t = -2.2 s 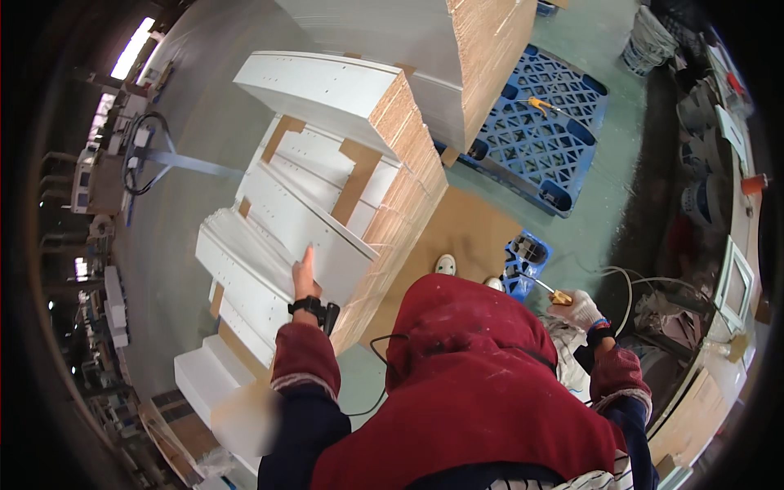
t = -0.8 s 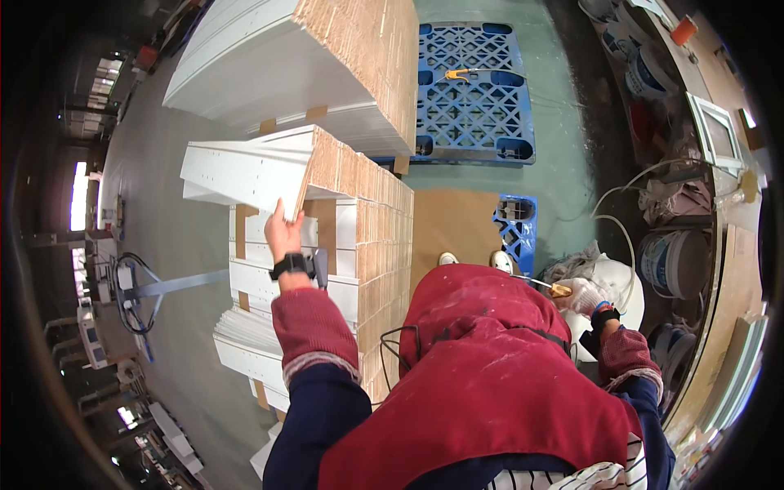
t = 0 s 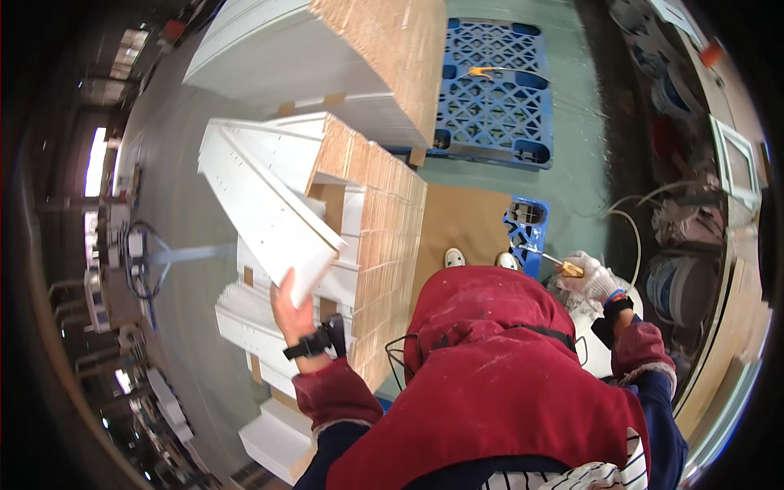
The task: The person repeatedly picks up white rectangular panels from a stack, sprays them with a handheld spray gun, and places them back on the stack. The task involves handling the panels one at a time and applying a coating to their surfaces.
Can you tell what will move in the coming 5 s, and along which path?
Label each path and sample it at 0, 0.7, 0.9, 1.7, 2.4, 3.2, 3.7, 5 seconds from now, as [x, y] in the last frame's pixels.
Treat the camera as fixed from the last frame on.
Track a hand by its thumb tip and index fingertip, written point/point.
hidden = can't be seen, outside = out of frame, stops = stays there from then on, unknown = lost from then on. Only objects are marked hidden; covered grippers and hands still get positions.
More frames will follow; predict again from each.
scraper knife with yellow handle: [557, 262] [586, 298] [623, 261] [566, 288] [562, 269] [571, 274] [541, 242] [547, 249]
white drilled panel: [263, 211] [483, 267] [486, 276] [446, 265] [370, 341] [282, 270] [293, 274] [287, 265]
left hand: [295, 277]/[286, 262] [418, 371]/[423, 348] [422, 357]/[428, 339] [399, 333]/[417, 337] [380, 434]/[378, 414] [319, 299]/[319, 299] [350, 300]/[346, 301] [350, 286]/[345, 297]
right hand: [564, 283]/[561, 266] [606, 289]/[603, 268] [613, 284]/[614, 266] [578, 299]/[577, 288] [572, 286]/[569, 275] [573, 292]/[573, 282] [549, 261]/[550, 255] [553, 267]/[554, 260]

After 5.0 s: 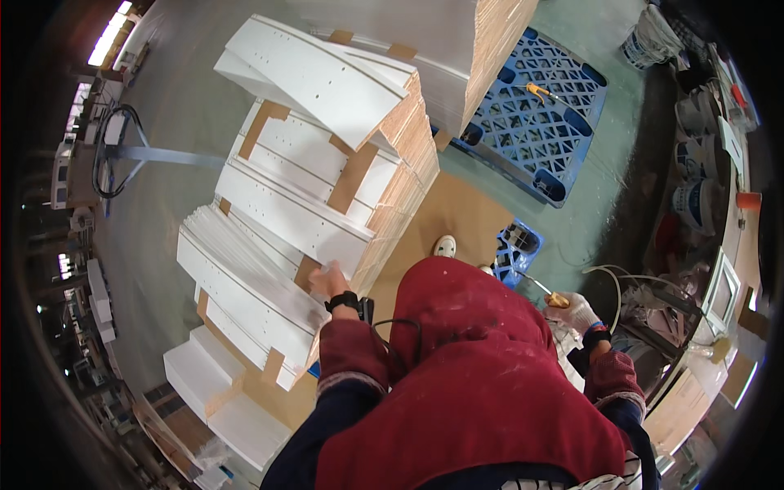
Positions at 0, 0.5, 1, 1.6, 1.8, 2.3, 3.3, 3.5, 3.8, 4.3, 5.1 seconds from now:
scraper knife with yellow handle: [548, 293] [550, 305] [562, 297] [624, 307] [588, 331] [550, 348] [545, 307] [549, 292] [561, 308] [550, 279] [547, 288]
white drilled panel: [316, 81] [317, 77] [353, 187] [559, 292] [544, 301] [544, 289] [362, 338] [307, 265] [275, 232] [283, 224] [298, 226]
left hand: [337, 254]/[327, 263] [348, 107]/[350, 109] [353, 299]/[347, 271] [452, 356]/[456, 328] [456, 343]/[455, 321] [462, 310]/[473, 315] [351, 414]/[345, 385] [346, 322]/[331, 303] [326, 280]/[308, 257] [332, 256]/[335, 254] [335, 229]/[320, 236]
right hand: [547, 312]/[549, 304] [546, 323]/[547, 318] [560, 320]/[560, 305] [613, 329]/[618, 312] [591, 344]/[594, 332] [557, 355]/[561, 340] [548, 323]/[550, 316] [549, 312]/[550, 303] [558, 325]/[558, 316] [549, 299]/[551, 292] [547, 306]/[547, 299]

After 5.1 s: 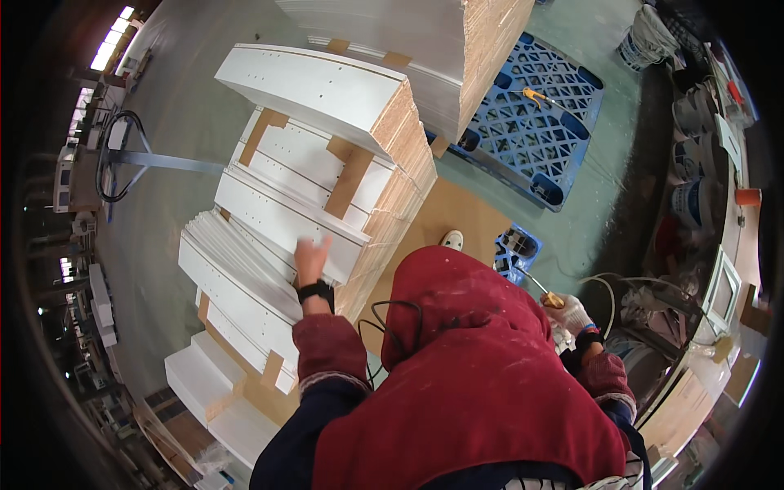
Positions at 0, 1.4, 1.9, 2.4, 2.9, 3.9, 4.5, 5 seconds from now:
scraper knife with yellow handle: [544, 292] [550, 311] [620, 302] [594, 320] [548, 359] [561, 330] [554, 295] [553, 292]
white drilled panel: [312, 82] [294, 136] [464, 264] [493, 301] [470, 282] [374, 323] [267, 232] [288, 225]
left hand: [333, 233]/[319, 241] [291, 192]/[293, 178] [403, 379]/[410, 344] [457, 354]/[453, 333] [446, 325]/[447, 317] [321, 451]/[328, 419] [305, 287]/[288, 273] [335, 269]/[327, 261]
right hand: [544, 310]/[544, 303] [546, 328]/[551, 312] [602, 331]/[606, 308] [602, 328]/[603, 315] [565, 367]/[562, 350] [559, 348]/[560, 343] [554, 317]/[555, 310] [550, 310]/[550, 305]

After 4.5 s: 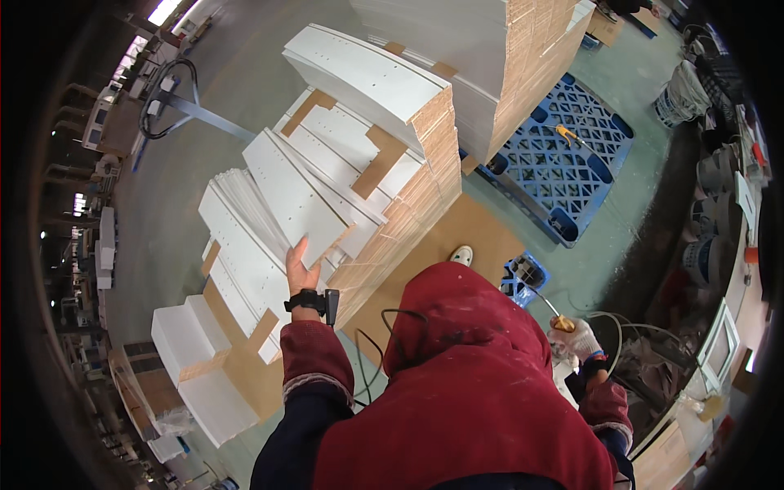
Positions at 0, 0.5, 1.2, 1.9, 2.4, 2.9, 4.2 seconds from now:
scraper knife with yellow handle: [554, 312] [553, 307] [547, 309] [539, 305] [542, 305] [537, 317] [599, 335]
white drilled panel: [294, 196] [313, 199] [315, 198] [311, 191] [294, 184] stops
white drilled panel: [368, 71] [368, 71] [368, 71] [368, 71] [371, 71] [365, 77] [560, 320]
left hand: [317, 250]/[304, 233] [349, 246]/[343, 238] [350, 207]/[317, 212] [374, 211]/[339, 198] [408, 104]/[398, 116] [376, 113]/[380, 116] [445, 322]/[452, 318]
right hand: [550, 334]/[552, 328] [547, 324]/[548, 321] [543, 324]/[544, 320] [536, 320]/[538, 315] [538, 318]/[539, 317] [533, 333]/[533, 329] [594, 349]/[596, 335]

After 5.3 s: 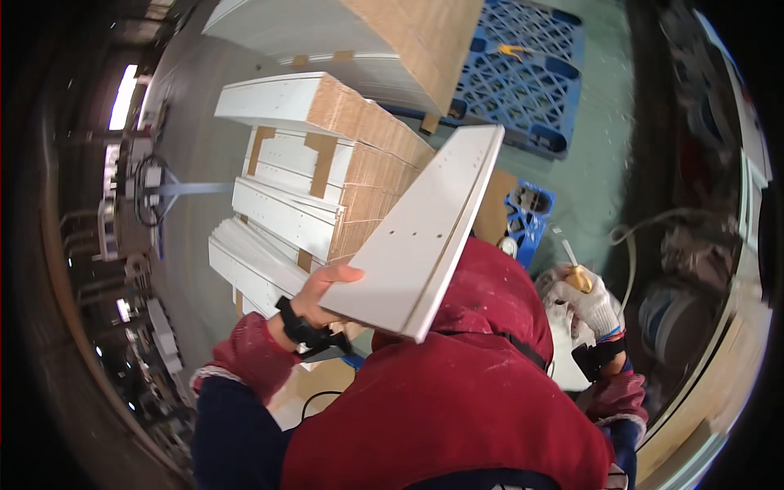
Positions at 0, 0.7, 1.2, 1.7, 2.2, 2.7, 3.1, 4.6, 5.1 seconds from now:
scraper knife with yellow handle: [573, 263] [569, 265] [564, 252] [543, 217] [538, 217] [538, 230] [530, 241] [621, 196] [549, 292]
white drilled panel: [423, 227] [308, 281] [268, 226] [277, 220] [274, 211] stops
white drilled panel: [270, 98] [270, 98] [270, 98] [270, 98] [270, 98] [249, 98] [257, 99] [457, 228] [508, 230]
left hand: [350, 266]/[382, 261] [292, 362]/[303, 339] [286, 255]/[287, 250] [300, 253]/[302, 248] [323, 244]/[322, 248] [311, 105]/[318, 121] [304, 130]/[308, 134] [339, 311]/[370, 273] [384, 246]/[412, 242]
right hand: [560, 295]/[562, 279] [575, 281]/[578, 276] [560, 269]/[563, 264] [543, 235]/[545, 231] [541, 236]/[544, 232] [541, 251]/[544, 244] [532, 261]/[534, 256] [606, 230]/[612, 211] [558, 304]/[563, 283]

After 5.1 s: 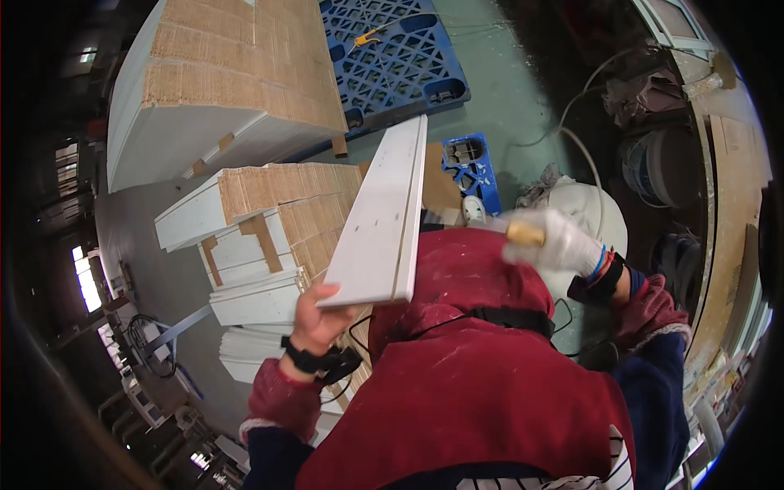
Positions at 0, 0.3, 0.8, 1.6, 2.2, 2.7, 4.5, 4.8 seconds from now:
scraper knife with yellow handle: [505, 228] [538, 191] [545, 189] [496, 178] [510, 181] [467, 171] [474, 191] [457, 180]
white drilled panel: [382, 214] [387, 182] [352, 265] [260, 348] [242, 316] [256, 312] [201, 308] [201, 308]
white drilled panel: [190, 213] [190, 213] [190, 213] [190, 213] [190, 213] [190, 213] [193, 235] [199, 251]
left hand: [329, 286]/[355, 266] [351, 257]/[373, 240] [331, 335]/[352, 305] [321, 397]/[313, 373] [292, 330]/[287, 325] [323, 315]/[317, 313] [224, 249]/[226, 245] [229, 288]/[225, 275]
right hand: [520, 232]/[512, 211] [534, 234]/[528, 211] [552, 214]/[551, 202] [512, 195]/[508, 186] [514, 201]/[512, 193] [481, 188]/[481, 185] [487, 213]/[484, 200] [472, 197]/[464, 180]

